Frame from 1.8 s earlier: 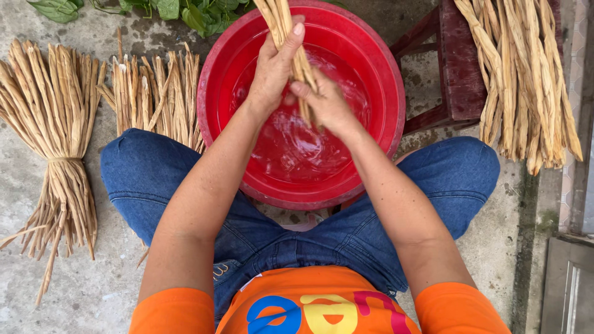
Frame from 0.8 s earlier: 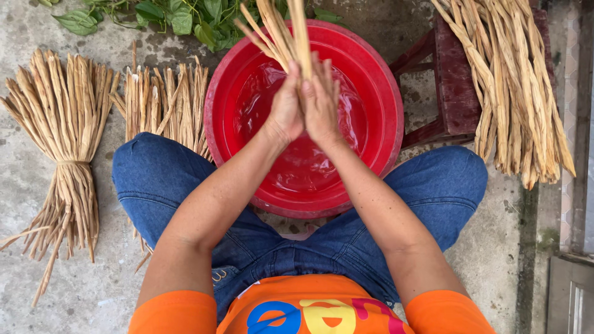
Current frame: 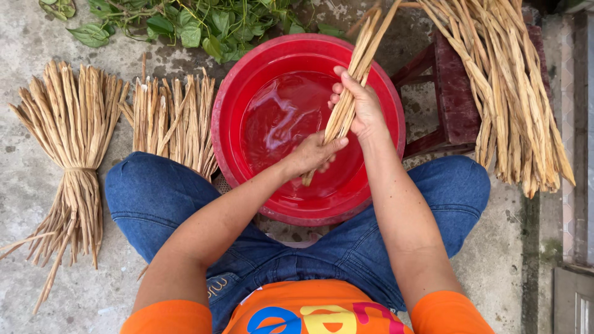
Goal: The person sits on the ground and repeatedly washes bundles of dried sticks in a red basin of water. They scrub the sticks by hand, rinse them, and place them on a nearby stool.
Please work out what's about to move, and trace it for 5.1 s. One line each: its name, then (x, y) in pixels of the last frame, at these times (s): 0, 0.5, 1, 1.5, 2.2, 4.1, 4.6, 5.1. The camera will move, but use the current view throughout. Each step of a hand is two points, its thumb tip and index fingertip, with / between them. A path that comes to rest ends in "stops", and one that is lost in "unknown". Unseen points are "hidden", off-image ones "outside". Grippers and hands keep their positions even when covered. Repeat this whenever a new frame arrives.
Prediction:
bunch of dried tan sticks: (354, 85) (325, 84) (321, 93) (356, 96) (331, 96) (304, 95) (309, 98) (309, 98)
left hand: (341, 131)/(337, 142) (310, 96)/(330, 102) (312, 93)/(325, 92) (333, 117)/(333, 126) (324, 104)/(331, 96) (302, 62)/(309, 73) unknown
right hand: (341, 74)/(331, 72) (321, 85)/(326, 68) (319, 92)/(317, 68) (357, 61)/(346, 54) (325, 87)/(328, 70) (304, 113)/(300, 106) (308, 108)/(307, 115) (315, 112)/(314, 114)

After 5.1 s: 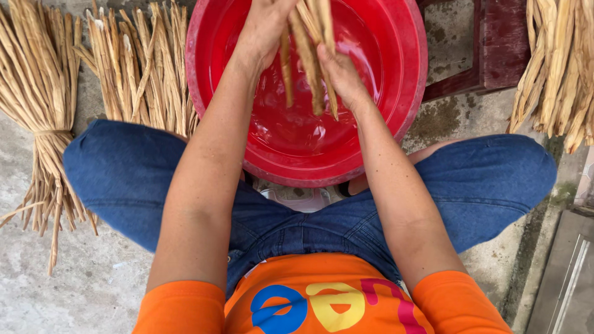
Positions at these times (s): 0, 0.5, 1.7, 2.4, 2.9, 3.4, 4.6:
bunch of dried tan sticks: (307, 28) (289, 45) (293, 42) (324, 28) (334, 24) (303, 21) (339, 27)
right hand: (316, 47)/(314, 49) (301, 85)/(310, 68) (324, 66)/(318, 59) (347, 66)/(341, 73) (372, 53)/(370, 55) (347, 88)/(344, 84) (366, 71)/(362, 66)

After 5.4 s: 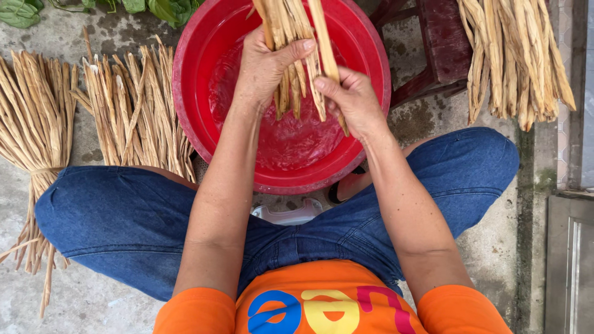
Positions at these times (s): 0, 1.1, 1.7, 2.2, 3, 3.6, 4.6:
bunch of dried tan sticks: (295, 37) (296, 40) (299, 46) (313, 61) (270, 75) (282, 81) (501, 5)
left hand: (312, 46)/(306, 31) (305, 39)/(308, 22) (304, 37)/(307, 23) (309, 44)/(322, 35) (264, 82)/(252, 89) (289, 122)/(287, 124) outside
right hand: (317, 81)/(316, 81) (324, 70)/(318, 68) (309, 76)/(307, 66) (313, 72)/(312, 61) (278, 109)/(279, 96) (266, 125)/(265, 132) (496, 49)/(504, 38)

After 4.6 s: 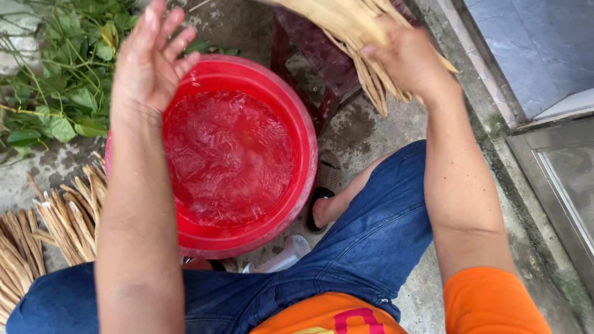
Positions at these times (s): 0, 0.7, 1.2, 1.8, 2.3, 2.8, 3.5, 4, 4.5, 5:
bunch of dried tan sticks: (348, 20) (381, 24) hidden hidden hidden hidden hidden hidden hidden hidden
bunch of thin dried tan sticks: hidden hidden hidden hidden (128, 230) (90, 270) (37, 282) outside (8, 195) hidden
left hand: (154, 18)/(166, 11) (142, 82)/(148, 76) (2, 199)/outside (134, 247)/(131, 250) (142, 251)/(137, 253) (97, 278)/(92, 280) (57, 290)/(50, 289) outside (21, 227)/(6, 202) unknown
right hand: (363, 54)/(366, 42) (391, 37)/(407, 2) unknown

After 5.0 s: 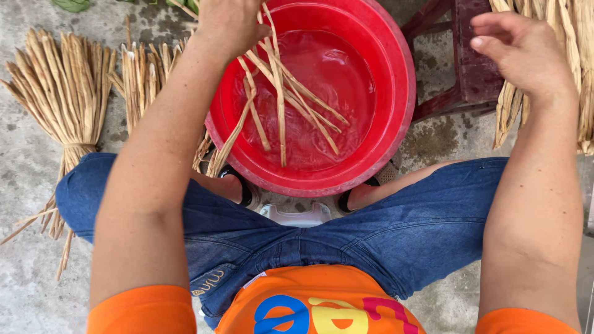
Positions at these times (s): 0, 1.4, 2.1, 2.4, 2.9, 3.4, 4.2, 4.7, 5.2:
bunch of thin dried tan sticks: hidden (310, 40) (305, 46) (301, 42) (307, 33) (294, 33) (283, 45) (287, 49) (310, 72)
right hand: (473, 44)/(474, 25) (301, 89)/(303, 82) (315, 109)/(321, 109) (304, 94)/(316, 94) (311, 68)/(319, 74) (303, 80)/(302, 87) (288, 86)/(306, 80) (291, 80)/(302, 66) (331, 105)/(335, 99)

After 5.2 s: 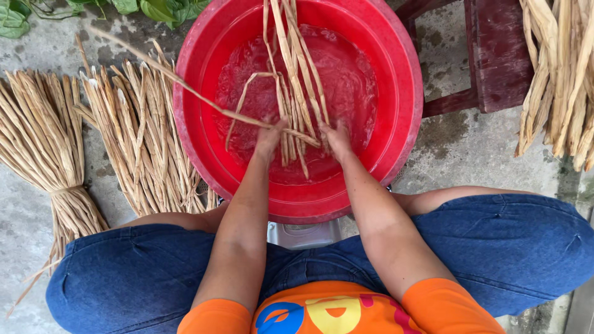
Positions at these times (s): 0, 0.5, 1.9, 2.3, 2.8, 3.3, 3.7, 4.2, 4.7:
bunch of thin dried tan sticks: (295, 79) (269, 69) (323, 81) (305, 76) (306, 84) (333, 96) (344, 86) (321, 95) (335, 94)
left hand: (295, 105)/(282, 106) (278, 88)/(300, 93) (294, 81)/(305, 91) (283, 64)/(310, 64) (298, 72)/(319, 68) (347, 118)/(344, 117) (330, 83)/(348, 78) (307, 75)/(334, 75) (340, 90)/(351, 92)
right hand: (323, 113)/(327, 104) (279, 107)/(280, 94) (302, 75)/(311, 68) (299, 63)/(308, 38) (303, 71)/(311, 40) (311, 90)/(312, 79) (342, 46)/(328, 59) (316, 57)/(313, 54) (341, 50)/(336, 44)

